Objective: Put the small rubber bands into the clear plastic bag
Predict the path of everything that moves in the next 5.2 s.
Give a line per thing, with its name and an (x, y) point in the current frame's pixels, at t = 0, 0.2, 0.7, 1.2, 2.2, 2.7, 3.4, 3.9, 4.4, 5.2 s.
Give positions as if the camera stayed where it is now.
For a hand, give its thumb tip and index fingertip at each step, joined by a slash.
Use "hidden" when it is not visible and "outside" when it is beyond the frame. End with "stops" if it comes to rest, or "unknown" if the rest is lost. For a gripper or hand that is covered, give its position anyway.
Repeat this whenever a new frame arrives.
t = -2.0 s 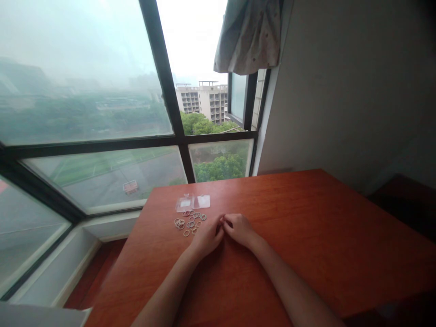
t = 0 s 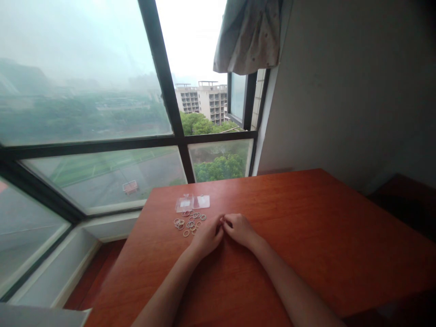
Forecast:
clear plastic box: (185, 203) (185, 203) (185, 203) (186, 204) (227, 212) (219, 211) (216, 211) stops
clear plastic lid: (202, 202) (202, 202) (202, 202) (202, 202) (243, 209) (236, 208) (232, 206) (234, 207) (235, 205) (231, 208)
pile of small rubber bands: (189, 223) (189, 223) (189, 223) (189, 223) (227, 228) (222, 233) stops
left hand: (221, 228)/(227, 219) (221, 228)/(227, 218) (204, 214)/(208, 207) (182, 209)/(182, 208) (227, 227)/(227, 215) (209, 225)/(210, 225) (209, 221)/(213, 214) (210, 222)/(212, 218) stops
right hand: (225, 222)/(223, 226) (225, 222)/(223, 226) (223, 222)/(222, 225) (210, 215)/(207, 206) (250, 217)/(248, 218) (241, 216)/(240, 217) (240, 214)/(238, 214) (244, 210)/(244, 212) (236, 214)/(234, 213) (237, 214)/(232, 216)

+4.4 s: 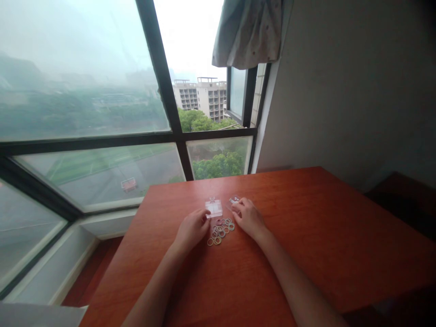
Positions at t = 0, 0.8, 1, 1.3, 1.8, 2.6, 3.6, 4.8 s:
pile of small rubber bands: (220, 231) (220, 231) (220, 231) (222, 230) (226, 230) (226, 230) (229, 229) (222, 227)
left hand: (208, 220)/(211, 217) (208, 220)/(211, 216) (207, 222)/(207, 215) (216, 242)/(217, 233) (216, 225)/(219, 220) (214, 224)/(215, 218) (225, 237)/(227, 237) (215, 234)/(213, 231)
right hand: (234, 212)/(233, 210) (236, 212)/(230, 214) (235, 214)/(231, 212) (230, 224)/(226, 219) (232, 222)/(227, 217) (236, 216)/(233, 217) (233, 219)/(230, 217) (231, 225)/(228, 224)

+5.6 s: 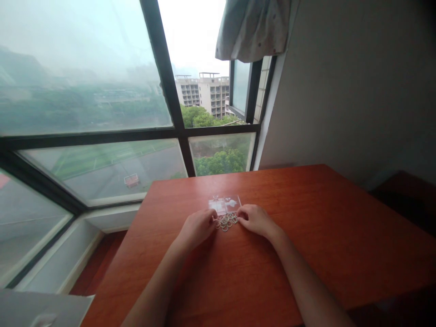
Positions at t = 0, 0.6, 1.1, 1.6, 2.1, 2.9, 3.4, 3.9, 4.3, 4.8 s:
left hand: (214, 222)/(214, 222) (214, 224)/(213, 225) (214, 224)/(215, 224) (211, 223)/(213, 224) (211, 223)/(213, 224) (213, 224)/(214, 225) (213, 223)/(214, 224) (212, 223)/(214, 224) (214, 226)/(214, 230) (214, 227)/(214, 231)
right hand: (240, 219)/(238, 219) (227, 221)/(227, 220) (227, 222)/(226, 221) (227, 226)/(225, 227) (228, 224)/(226, 222) (224, 220)/(223, 220) (237, 219)/(234, 220) (234, 222)/(229, 221) (230, 221)/(228, 221) (228, 224)/(225, 224)

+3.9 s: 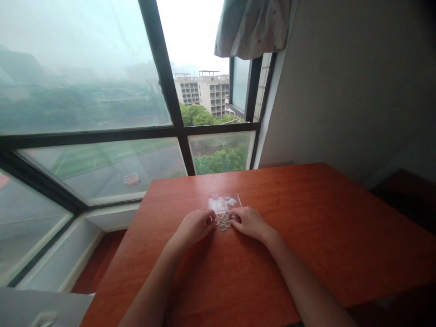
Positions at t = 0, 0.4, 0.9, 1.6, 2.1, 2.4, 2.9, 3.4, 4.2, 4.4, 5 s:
left hand: (212, 222)/(213, 223) (214, 224)/(214, 229) (214, 225)/(214, 229) (211, 213)/(212, 214) (209, 200)/(209, 200) (207, 204)/(208, 205) (210, 214)/(212, 215) (211, 217)/(210, 222) (212, 220)/(214, 222) (213, 221)/(216, 223) (216, 222)/(217, 225)
right hand: (233, 221)/(229, 220) (229, 220)/(228, 220) (228, 223)/(225, 222) (229, 219)/(229, 220) (230, 217)/(229, 217) (231, 217)/(230, 217) (229, 207)/(228, 207) (217, 201)/(215, 200) (228, 223)/(227, 223) stops

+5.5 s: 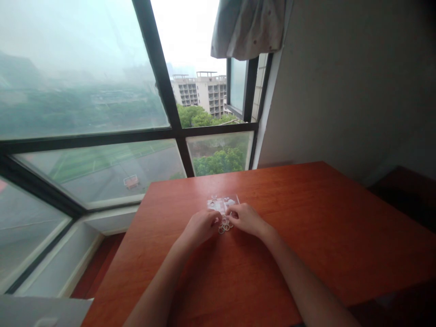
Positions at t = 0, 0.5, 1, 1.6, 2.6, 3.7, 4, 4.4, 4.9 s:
left hand: (216, 222)/(219, 225) (221, 223)/(222, 227) (207, 202)/(208, 201) (205, 213)/(207, 213) (216, 220)/(216, 227) (207, 204)/(208, 204) (207, 204)/(208, 203) (205, 205)/(206, 205) (204, 215)/(207, 216)
right hand: (229, 218)/(227, 219) (229, 217)/(229, 218) (228, 220)/(226, 220) (225, 210)/(223, 210) (225, 206)/(223, 206) (224, 222)/(221, 221) (220, 227)/(216, 226) (217, 229)/(216, 230) (216, 201)/(214, 201)

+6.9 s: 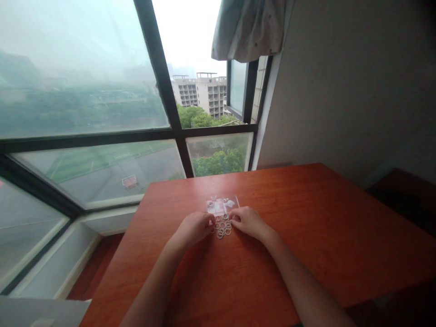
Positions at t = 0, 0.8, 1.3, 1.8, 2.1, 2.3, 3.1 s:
left hand: (210, 227)/(213, 228) (211, 226)/(213, 227) (211, 226)/(213, 226) (209, 227)/(212, 228) (209, 225)/(209, 229) (208, 221)/(210, 224) (213, 201)/(214, 201)
right hand: (233, 221)/(230, 221) (234, 220)/(231, 221) (233, 221)/(230, 222) (232, 221)/(229, 222) (225, 221)/(223, 218) (220, 219)/(220, 222) (223, 222)/(224, 223)

